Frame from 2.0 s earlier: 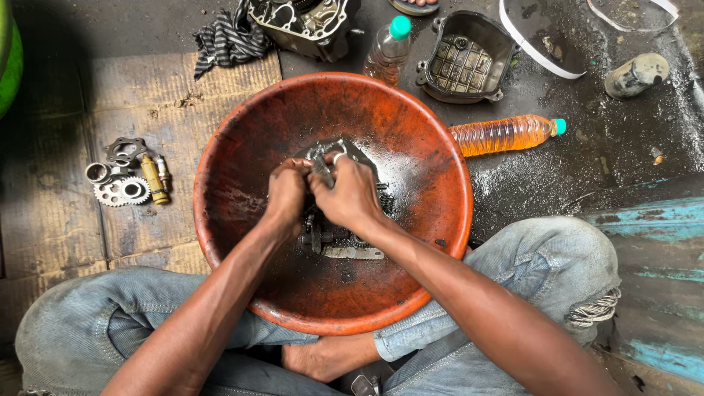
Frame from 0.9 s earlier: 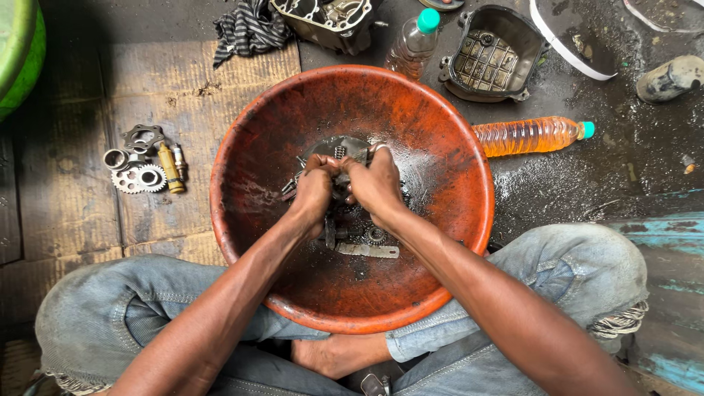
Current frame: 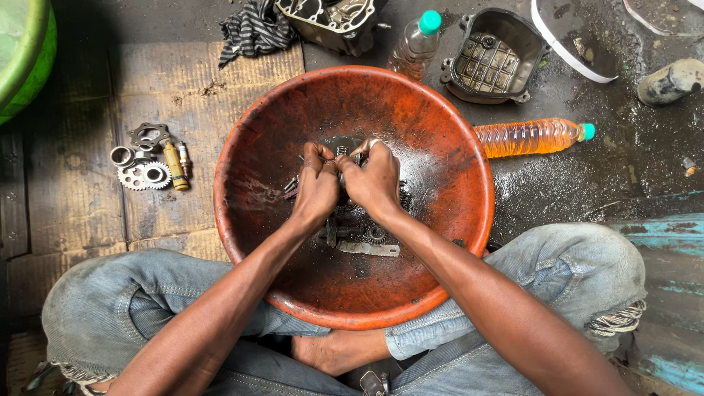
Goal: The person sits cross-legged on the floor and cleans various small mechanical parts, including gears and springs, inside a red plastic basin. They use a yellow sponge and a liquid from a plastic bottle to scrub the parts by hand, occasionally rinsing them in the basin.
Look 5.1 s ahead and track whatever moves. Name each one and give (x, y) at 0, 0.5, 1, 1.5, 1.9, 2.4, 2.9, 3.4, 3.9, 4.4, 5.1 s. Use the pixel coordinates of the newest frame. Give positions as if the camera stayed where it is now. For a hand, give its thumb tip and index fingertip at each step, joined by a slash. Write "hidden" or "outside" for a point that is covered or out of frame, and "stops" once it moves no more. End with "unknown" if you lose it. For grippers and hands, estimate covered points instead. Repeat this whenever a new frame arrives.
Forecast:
metal camshaft with sprocket: (341, 185) (339, 185) (322, 185) (327, 189) (333, 190) (328, 192) (330, 191) (327, 187) (332, 185) (324, 190) (317, 183)
small grimy scrubbing sponge: (357, 160) (358, 159) (352, 160) hidden hidden hidden (339, 173) (347, 167) (354, 163) (361, 159) (338, 171)
left hand: (327, 162)/(328, 156) (333, 167)/(333, 165) (323, 160)/(326, 153) (324, 166)/(333, 162) (328, 166)/(336, 165) (322, 152)/(343, 163) (307, 130)/(346, 158) (311, 129)/(347, 162) (332, 146)/(354, 158) (335, 168)/(338, 163) (310, 157)/(318, 147)
right hand: (344, 159)/(353, 159) (345, 158)/(359, 158) (371, 161)/(360, 153) (359, 166)/(337, 166) (358, 171)/(338, 170) (357, 174)/(335, 172) (365, 169)/(337, 170) (346, 170)/(328, 164) (362, 164)/(344, 163) (377, 156)/(372, 154) (353, 170)/(326, 167)

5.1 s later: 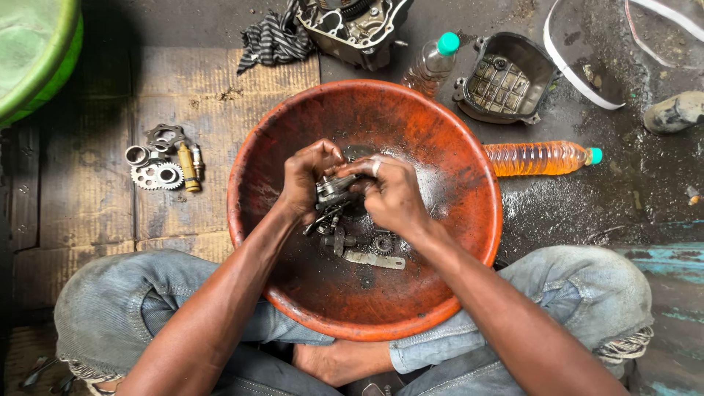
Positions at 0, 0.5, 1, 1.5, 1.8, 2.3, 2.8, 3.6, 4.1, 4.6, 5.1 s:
metal camshaft with sprocket: (333, 190) (340, 191) (339, 190) (336, 174) (328, 181) (329, 181) (327, 181) (329, 185) (328, 182) (338, 195) (341, 191)
small grimy scrubbing sponge: (354, 179) (356, 188) (367, 173) (372, 172) (343, 181) (342, 179) (337, 185) (347, 166) (370, 171) (355, 167) (354, 170)
left hand: (328, 164)/(336, 156) (353, 156)/(348, 157) (347, 145)/(342, 162) (323, 143)/(347, 150) (326, 153)/(341, 154) (331, 162)/(341, 163) (323, 164)/(340, 159) (321, 161)/(338, 161) (321, 154)/(334, 158) (328, 167)/(336, 170) (334, 163)/(341, 162)
right hand: (370, 180)/(344, 175) (378, 184)/(345, 177) (390, 170)/(367, 166) (394, 182)/(380, 174) (344, 177)/(342, 160) (333, 195)/(332, 177) (331, 196)/(334, 180) (349, 173)/(353, 166) (371, 173)/(374, 169) (350, 175)/(358, 174) (352, 170)/(361, 164)

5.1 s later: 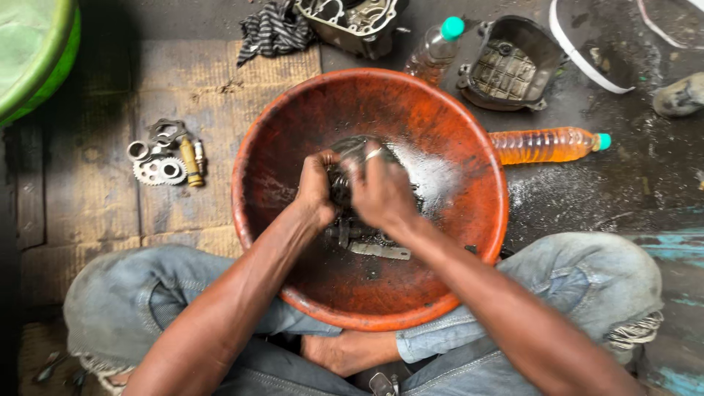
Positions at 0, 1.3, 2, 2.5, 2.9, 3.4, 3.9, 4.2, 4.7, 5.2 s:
metal camshaft with sprocket: (339, 185) (338, 171) (344, 178) (345, 184) (340, 176) (348, 190) (348, 185) (343, 175) (339, 176) (341, 180)
small grimy scrubbing sponge: (352, 163) (387, 150) (357, 160) (365, 150) (387, 155) (353, 171) (378, 144) (364, 161) (358, 150) (353, 147)
left hand: (332, 156)/(339, 155) (353, 192)/(352, 162) (362, 201)/(365, 162) (353, 209)/(354, 179) (348, 202)/(353, 171) (358, 193)/(365, 176) (347, 202)/(358, 177) (341, 149)/(346, 158) (333, 156)/(345, 166) (341, 162)/(351, 168)
right hand: (350, 163)/(359, 157) (384, 154)/(389, 139) (371, 175)/(356, 159) (369, 156)/(369, 150) (389, 162)/(381, 155) (366, 174)/(353, 164) (374, 154)/(369, 142) (390, 168)/(375, 168) (344, 168)/(348, 149) (331, 163)/(349, 143)

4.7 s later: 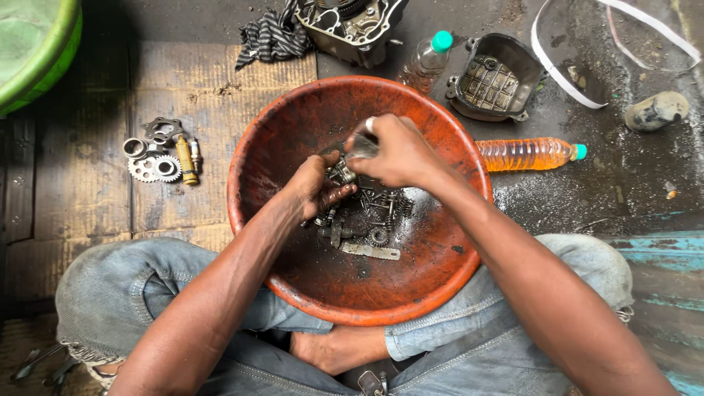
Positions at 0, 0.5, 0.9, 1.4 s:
small grimy scrubbing sponge: (362, 146) (357, 143) (390, 149) (383, 154)
left hand: (335, 155)/(346, 165) (342, 160)/(352, 166) (355, 163)/(353, 165) (357, 192)/(357, 168)
right hand: (349, 162)/(352, 145) (337, 158)/(353, 139) (383, 154)/(381, 145) (396, 155)/(377, 157)

